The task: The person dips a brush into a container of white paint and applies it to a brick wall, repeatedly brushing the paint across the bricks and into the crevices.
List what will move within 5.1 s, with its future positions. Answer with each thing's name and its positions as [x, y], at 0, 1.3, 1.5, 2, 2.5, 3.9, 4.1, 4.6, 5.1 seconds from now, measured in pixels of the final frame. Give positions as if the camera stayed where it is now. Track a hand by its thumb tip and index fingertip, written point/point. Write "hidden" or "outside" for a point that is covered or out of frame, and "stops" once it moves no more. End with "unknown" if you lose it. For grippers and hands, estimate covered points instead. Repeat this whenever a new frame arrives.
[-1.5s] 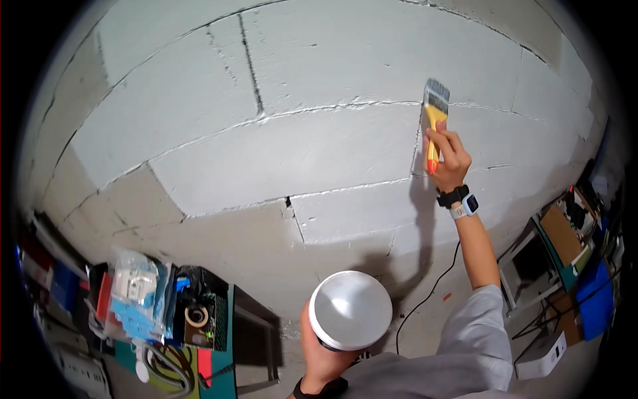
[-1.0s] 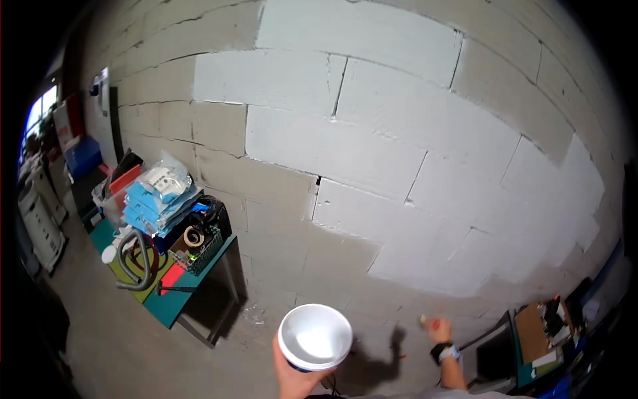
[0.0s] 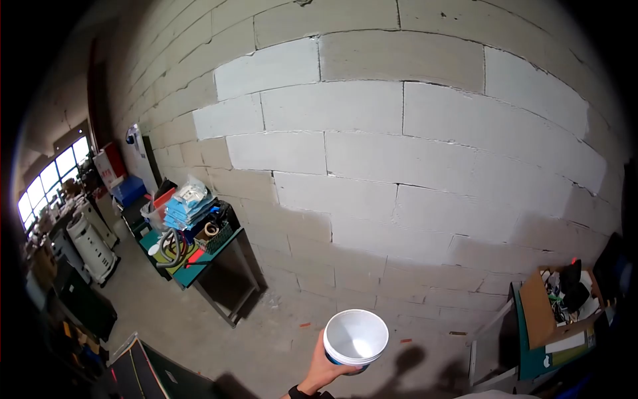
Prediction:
white paint tub: [356, 339] [291, 397] outside outside outside [275, 370] [290, 364] [359, 327] [396, 321]
left hand: [362, 366]/[339, 326] outside/[278, 381] outside/[331, 397] outside outside [287, 395]/[264, 358] [299, 389]/[278, 349] [362, 351]/[342, 312] [396, 344]/[386, 316]
right hand: [436, 396]/outside outside outside outside outside outside outside outside [438, 393]/[436, 398]

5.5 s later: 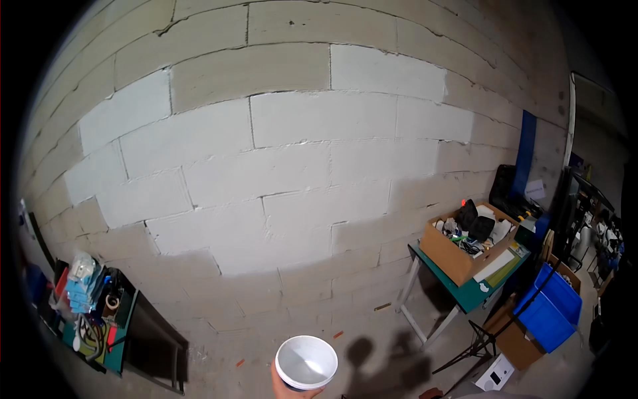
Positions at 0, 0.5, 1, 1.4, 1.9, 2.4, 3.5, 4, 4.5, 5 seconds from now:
white paint tub: [306, 363] outside outside outside outside outside hidden outside outside outside
left hand: [317, 385]/[284, 361] outside outside outside unknown
right hand: [415, 386]/[417, 389] outside outside outside unknown

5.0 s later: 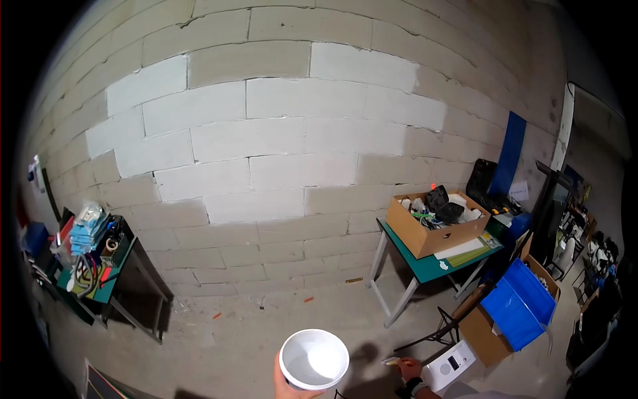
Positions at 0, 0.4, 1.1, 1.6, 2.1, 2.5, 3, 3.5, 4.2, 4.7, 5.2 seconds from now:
white paint tub: [294, 357] [258, 348] [229, 328] [266, 323] [293, 327] [296, 330] [285, 332] [283, 326] [281, 330] [311, 329] [344, 318]
yellow-handled paintbrush: [394, 362] [390, 370] [383, 376] [380, 344] [400, 361] [400, 363] [399, 352] [376, 301] [299, 320] [313, 321] [345, 315]
right hand: [398, 358]/[399, 358] [396, 363]/[396, 365] [387, 371]/[389, 371] [393, 341]/[386, 342] [412, 357]/[404, 358] [412, 358]/[406, 359] [411, 347]/[403, 350] [404, 303]/[388, 300] [304, 306]/[303, 311] [314, 318]/[313, 316] [349, 311]/[347, 309]

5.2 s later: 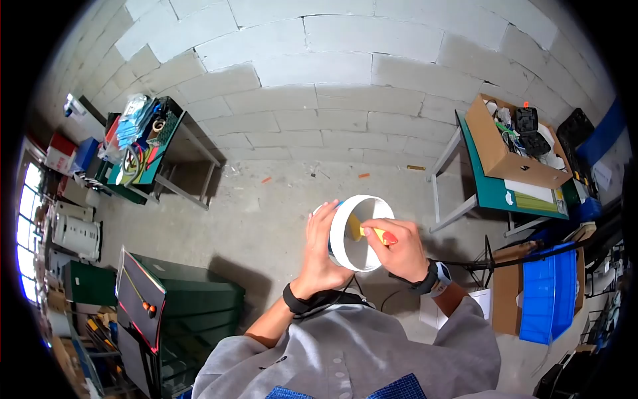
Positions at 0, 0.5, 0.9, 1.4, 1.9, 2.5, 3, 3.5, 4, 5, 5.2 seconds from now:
white paint tub: [361, 232] [349, 187] [306, 125] [326, 98] [315, 88] [277, 98] [271, 98] [293, 91] [282, 93] [280, 93] [260, 101]
yellow-handled paintbrush: [361, 230] [343, 188] [320, 115] [357, 86] [374, 80] [346, 79] [367, 81] [369, 88] [355, 87] [348, 82] [285, 82]
left hand: [360, 258]/[340, 206] [351, 213]/[330, 162] [316, 147]/[293, 112] [332, 114]/[313, 88] [324, 98]/[304, 82] [284, 107]/[266, 95] [278, 107]/[261, 94] [299, 101]/[283, 86] [289, 103]/[273, 89] [290, 101]/[270, 90] [268, 110]/[249, 98]
right hand: [368, 228]/[368, 224] [346, 187]/[347, 183] [339, 108]/[331, 112] [377, 85]/[367, 86] [381, 80]/[378, 83] [346, 80]/[349, 82] [366, 82]/[369, 83] [369, 90]/[371, 89] [355, 90]/[358, 89] [344, 86]/[350, 82] [287, 88]/[288, 81]

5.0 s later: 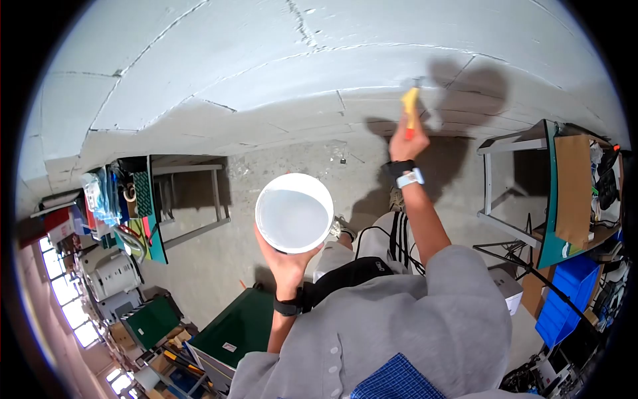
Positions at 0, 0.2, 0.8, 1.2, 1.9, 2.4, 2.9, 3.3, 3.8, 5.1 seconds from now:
white paint tub: [294, 213] [261, 231] [242, 232] [296, 232] [268, 241] [195, 272] [211, 299] [283, 364] [294, 389] outside
yellow-handled paintbrush: [411, 102] [280, 127] [442, 107] [416, 90] [466, 94] [229, 125] [278, 236] [434, 293] [459, 319] outside
left hand: [323, 239]/[268, 207] [288, 255]/[237, 227] [267, 252]/[220, 228] [326, 257]/[270, 227] [296, 266]/[246, 237] [213, 289]/[183, 268] [229, 315]/[199, 294] [299, 375]/[263, 355] [311, 396]/[276, 384] outside
right hand: [403, 112]/[414, 101] [291, 140]/[286, 124] [433, 114]/[437, 104] [416, 107]/[415, 96] [466, 115]/[463, 104] [232, 135]/[237, 122] [284, 243]/[286, 233] [439, 297]/[438, 290] [465, 323]/[460, 318] outside

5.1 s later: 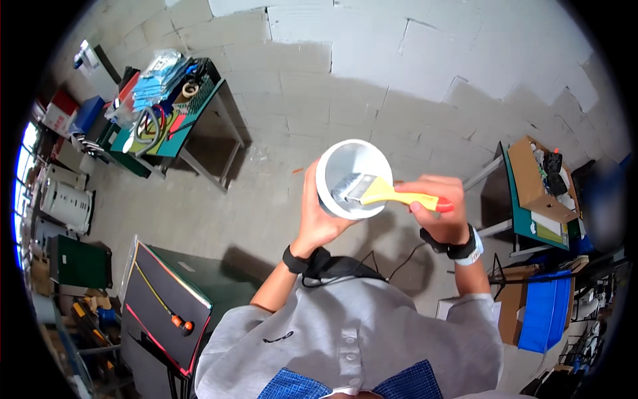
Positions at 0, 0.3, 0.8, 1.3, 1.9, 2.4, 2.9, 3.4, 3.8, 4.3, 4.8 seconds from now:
white paint tub: [354, 179] [351, 185] [376, 187] [363, 158] [324, 107] [306, 91] [305, 65] [309, 53] [315, 47] [306, 43] [285, 38]
yellow-handled paintbrush: [383, 193] [379, 198] [381, 181] [368, 152] [327, 107] [335, 66] [352, 45] [352, 54] [351, 64] [353, 32] [343, 48]
left hand: [366, 213]/[331, 157] [366, 221]/[319, 161] [385, 215]/[351, 155] [374, 186]/[339, 133] [336, 131]/[305, 92] [314, 108]/[291, 81] [310, 78]/[292, 57] [315, 62]/[298, 47] [320, 57]/[305, 41] [310, 53]/[296, 38] [286, 47]/[279, 32]
right hand: [415, 198]/[403, 185] [419, 212]/[404, 196] [400, 196]/[395, 182] [384, 165]/[379, 155] [342, 112]/[335, 104] [358, 61]/[348, 66] [353, 55]/[355, 48] [351, 61]/[350, 54] [354, 63]/[353, 65] [359, 28]/[357, 31] [343, 52]/[344, 50]

